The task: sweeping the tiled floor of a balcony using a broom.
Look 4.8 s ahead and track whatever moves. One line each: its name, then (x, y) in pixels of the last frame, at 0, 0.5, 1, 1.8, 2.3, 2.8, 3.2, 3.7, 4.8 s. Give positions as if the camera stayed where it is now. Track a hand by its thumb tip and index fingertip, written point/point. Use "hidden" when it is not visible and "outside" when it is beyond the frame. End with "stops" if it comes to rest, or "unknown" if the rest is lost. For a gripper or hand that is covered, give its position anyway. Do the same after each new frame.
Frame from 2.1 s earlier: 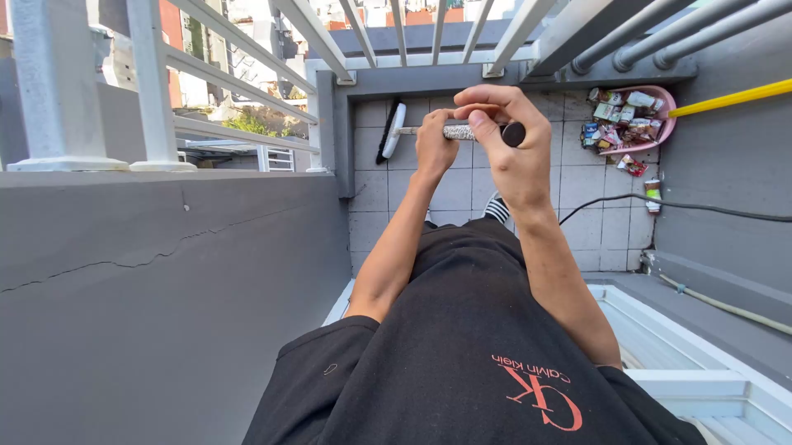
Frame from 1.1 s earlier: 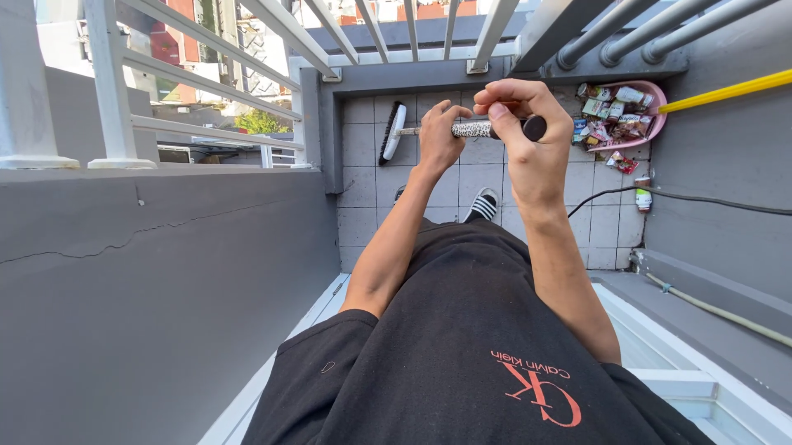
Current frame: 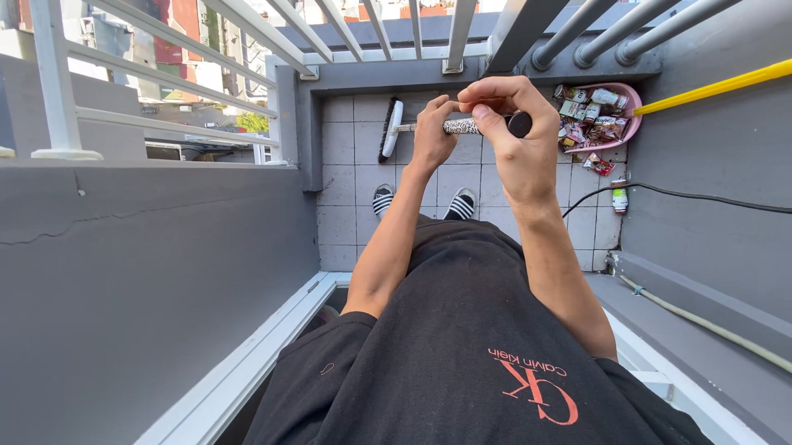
broom with white head and patterned handle: (452, 126) (491, 132) (492, 129) (481, 132) (377, 154) (310, 181) (296, 185) (276, 205) (311, 189)
left hand: (452, 131)/(461, 105) (492, 130)/(501, 106) (488, 128)/(498, 100) (483, 129)/(489, 97) (390, 153)/(390, 124) (340, 166)/(332, 152) (340, 170)/(331, 149) (314, 194)/(310, 172) (343, 178)/(340, 152)
right hand: (479, 108)/(471, 94) (515, 117)/(507, 97) (533, 118)/(529, 104) (505, 116)/(500, 110) (379, 137)/(371, 128) (276, 181)/(267, 175) (240, 189)/(227, 178) (228, 204)/(213, 193) (279, 186)/(264, 172)

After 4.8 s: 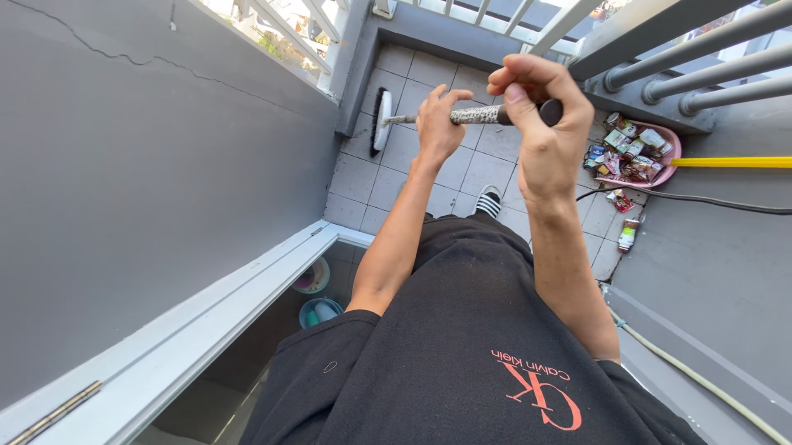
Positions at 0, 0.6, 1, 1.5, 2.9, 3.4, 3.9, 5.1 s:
broom with white head and patterned handle: (460, 116) (549, 115) (581, 108) (603, 117) (577, 152) (519, 161) (426, 179) (408, 179)
left hand: (457, 122)/(469, 93) (532, 117)/(547, 84) (548, 118)/(573, 86) (566, 122)/(585, 98) (549, 149)/(560, 105) (505, 156)/(507, 120) (422, 174)/(419, 145) (414, 161)/(413, 145)
right hand: (510, 89)/(510, 64) (612, 88)/(611, 65) (693, 77)/(711, 47) (706, 89)/(712, 68) (663, 141)/(695, 88) (602, 147)/(613, 93) (472, 166)/(449, 125) (429, 181)/(405, 155)

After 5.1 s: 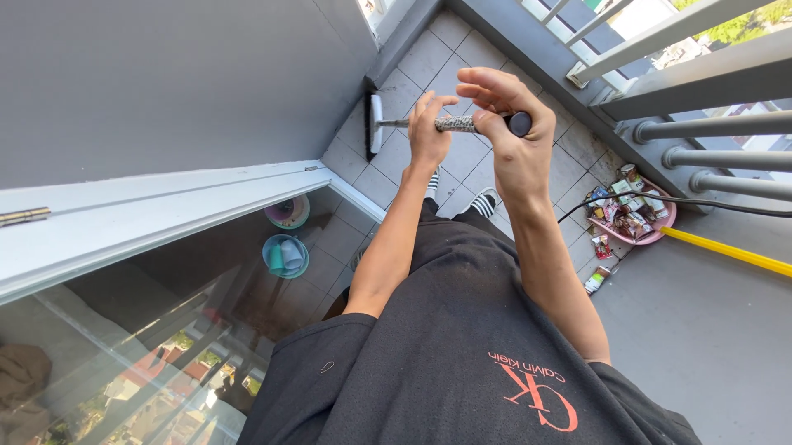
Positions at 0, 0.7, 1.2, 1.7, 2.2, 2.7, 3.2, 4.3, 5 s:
broom with white head and patterned handle: (444, 125) (484, 98) (512, 96) (506, 90) (547, 106) (583, 111) (604, 125) (687, 190) (740, 233)
left hand: (448, 118)/(454, 100) (475, 107)/(497, 81) (500, 105)/(529, 83) (489, 100)/(517, 79) (531, 119)/(558, 100) (560, 121)/(597, 105) (566, 130)/(601, 113) (637, 184)/(672, 170) (683, 219)/(721, 207)
right hand: (479, 118)/(469, 77) (544, 89)/(554, 40) (566, 83)/(591, 23) (573, 93)/(603, 34) (597, 103)/(638, 35) (647, 113)/(716, 49) (694, 137)/(755, 79) outside outside

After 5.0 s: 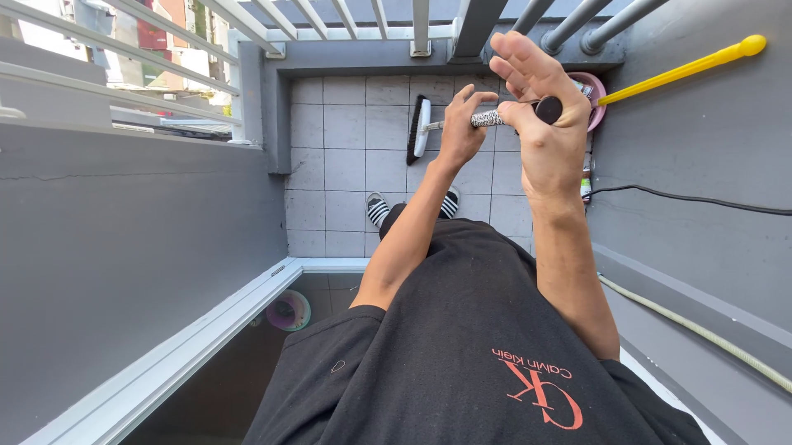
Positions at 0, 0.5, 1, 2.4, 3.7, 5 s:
broom with white head and patterned handle: (479, 119) (464, 117) (392, 110) (374, 99) (455, 95) (571, 92)
left hand: (483, 123)/(493, 94) (467, 125)/(484, 90) (397, 122)/(411, 92) (394, 115)/(408, 89) (460, 113)/(482, 93) (566, 96)/(570, 81)
right hand: (507, 111)/(514, 40) (500, 114)/(507, 47) (416, 94)/(416, 44) (361, 75)/(363, 28) (475, 57)/(478, 28) (630, 74)/(625, 20)

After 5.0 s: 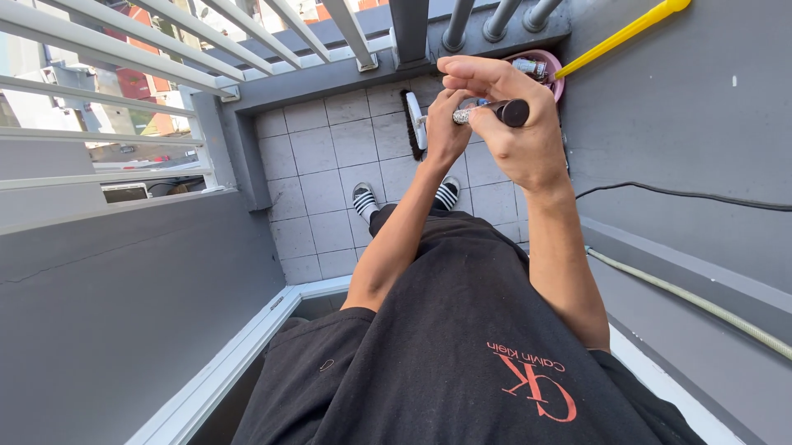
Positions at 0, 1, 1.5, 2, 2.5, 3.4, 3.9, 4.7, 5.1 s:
broom with white head and patterned handle: (462, 116) (483, 108) (482, 102) (397, 119) (384, 122) (336, 147) (344, 151) (346, 149) (358, 143)
left hand: (476, 108)/(477, 94) (484, 110)/(492, 87) (480, 108)/(499, 80) (399, 128)/(412, 92) (409, 123)/(416, 93) (352, 149)/(352, 113) (370, 154)/(383, 122) (373, 153)/(383, 126) (386, 146)/(399, 124)
right hand: (480, 112)/(455, 68) (519, 100)/(498, 60) (523, 88)/(510, 54) (430, 99)/(427, 41) (374, 105)/(354, 53) (342, 134)/(344, 96) (322, 137)/(312, 106) (326, 137)/(323, 103) (351, 122)/(348, 92)

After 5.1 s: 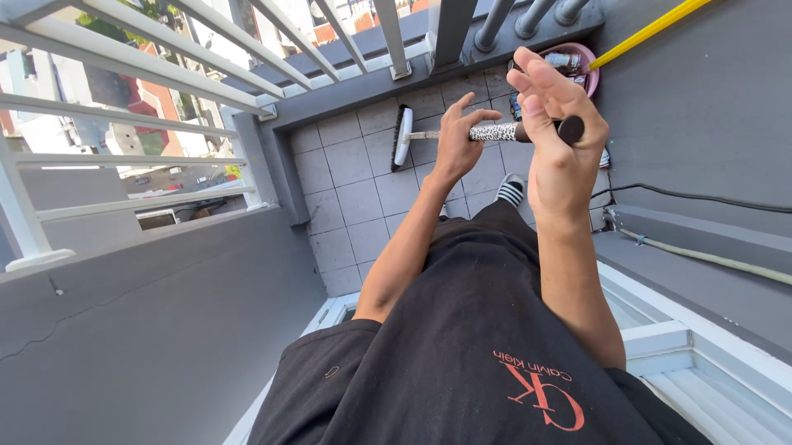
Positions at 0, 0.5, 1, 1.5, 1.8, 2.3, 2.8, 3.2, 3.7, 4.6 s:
broom with white head and patterned handle: (479, 132) (486, 120) (582, 93) (596, 83) (637, 76) (700, 61) (684, 70) (750, 58) (719, 63) (785, 40)
left hand: (480, 140)/(497, 115) (477, 130)/(486, 102) (551, 107)/(577, 75) (557, 103)/(574, 73) (588, 97)/(601, 48) (642, 86)/(672, 30) (619, 95)/(630, 32) (673, 83)/(707, 16) (651, 87)/(667, 34) (703, 64)/(737, 23)
right hand: (528, 100)/(534, 68) (550, 82)/(547, 53) (662, 48)/(665, 28) (707, 32)/(710, 6) (764, 13)/outside outside outside outside outside outside

